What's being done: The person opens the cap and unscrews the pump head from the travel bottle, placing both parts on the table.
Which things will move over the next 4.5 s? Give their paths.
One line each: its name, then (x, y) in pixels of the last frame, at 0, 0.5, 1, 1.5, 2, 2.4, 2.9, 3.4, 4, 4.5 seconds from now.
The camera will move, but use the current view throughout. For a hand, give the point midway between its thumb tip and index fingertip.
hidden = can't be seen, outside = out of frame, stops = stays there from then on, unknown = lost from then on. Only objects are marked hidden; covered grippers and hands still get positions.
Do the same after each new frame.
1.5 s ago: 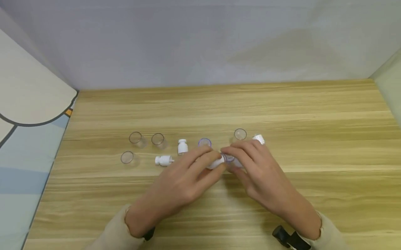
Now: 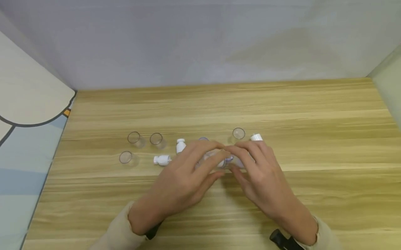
left hand: (222, 160) (216, 166) (214, 164) (215, 163) (216, 174) (212, 169) (213, 165) (213, 159) (213, 170) (210, 166)

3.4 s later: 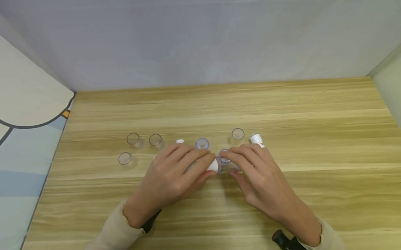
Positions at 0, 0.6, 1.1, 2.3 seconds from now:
white pump head: (212, 165) (211, 169) (210, 164) (203, 165)
left hand: (213, 160) (212, 171) (209, 167) (203, 160)

